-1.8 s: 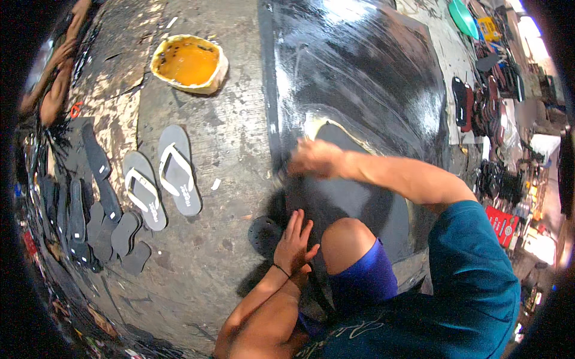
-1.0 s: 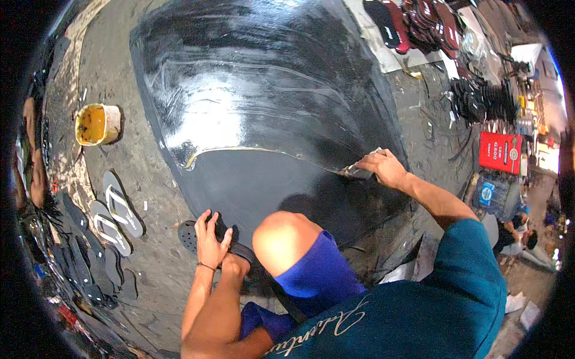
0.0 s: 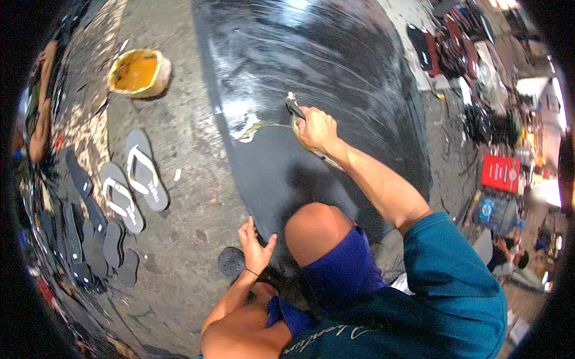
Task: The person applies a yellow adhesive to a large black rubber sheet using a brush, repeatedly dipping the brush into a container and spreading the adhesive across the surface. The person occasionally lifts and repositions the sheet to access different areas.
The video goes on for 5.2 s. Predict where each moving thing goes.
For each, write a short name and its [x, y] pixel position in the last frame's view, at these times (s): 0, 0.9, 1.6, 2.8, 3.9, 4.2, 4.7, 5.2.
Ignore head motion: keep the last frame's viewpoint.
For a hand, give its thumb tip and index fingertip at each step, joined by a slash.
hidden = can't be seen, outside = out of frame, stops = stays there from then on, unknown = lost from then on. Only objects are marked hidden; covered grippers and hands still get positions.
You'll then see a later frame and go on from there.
large glue-coated black rubber sheet: [310, 103] [310, 103] [319, 119] [325, 73] [318, 86] [317, 101] [331, 96] [331, 95]
flat glue spreader brush: [296, 110] [353, 158] [387, 230] [410, 154] [258, 119] [348, 125] [409, 148] [410, 165]
left hand: [273, 238]/[250, 217] [277, 244]/[252, 226] [273, 229]/[270, 222] [267, 192]/[251, 178] [276, 210]/[271, 226] [268, 218]/[261, 230] [258, 211]/[257, 220] [264, 209]/[258, 221]
right hand: [301, 122]/[300, 113] [364, 166]/[350, 164] [387, 235]/[388, 232] [412, 149]/[416, 150] [269, 111]/[263, 113] [356, 134]/[344, 133] [419, 164]/[416, 146] [411, 165]/[414, 165]

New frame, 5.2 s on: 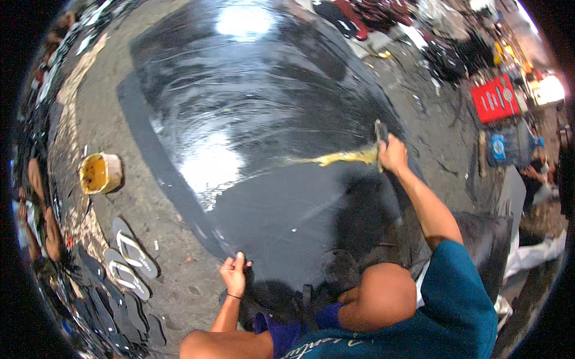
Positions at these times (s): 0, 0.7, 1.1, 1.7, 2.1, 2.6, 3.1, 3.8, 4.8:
large glue-coated black rubber sheet: [261, 117] [251, 125] [260, 137] stops
flat glue spreader brush: [380, 144] [212, 243] [231, 199] [316, 169] [223, 235] [246, 234] [359, 188] [420, 185] [249, 277]
left hand: [240, 252]/[238, 266] [250, 259]/[261, 257] [277, 283]/[274, 270] [288, 267]/[283, 252] [304, 286]/[304, 275] [298, 289]/[297, 278] [280, 290]/[278, 281] [274, 289]/[275, 281] [204, 259]/[201, 251]
right hand: [380, 143]/[385, 141] [237, 231]/[228, 232] [254, 196]/[243, 200] [331, 172]/[328, 158] [251, 229]/[239, 221] [266, 235]/[261, 234] [373, 189]/[360, 189] [425, 187]/[435, 176] [274, 273]/[259, 268]

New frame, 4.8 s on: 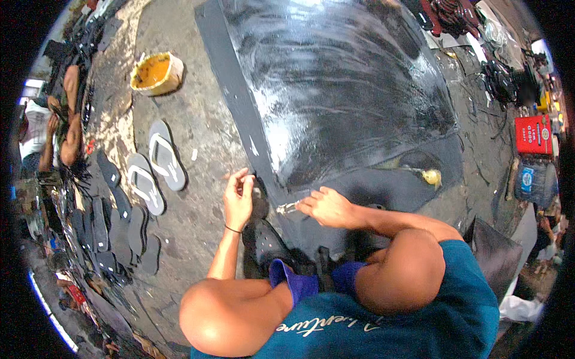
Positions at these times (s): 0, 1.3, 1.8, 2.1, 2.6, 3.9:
large glue-coated black rubber sheet: [332, 81] [334, 36] outside hidden hidden hidden
flat glue spreader brush: [293, 207] [320, 213] [320, 213] hidden hidden hidden
left hand: [249, 178]/[247, 171] [265, 141]/[270, 145] outside unknown
right hand: [314, 216]/[300, 206] [468, 78]/[464, 84] unknown

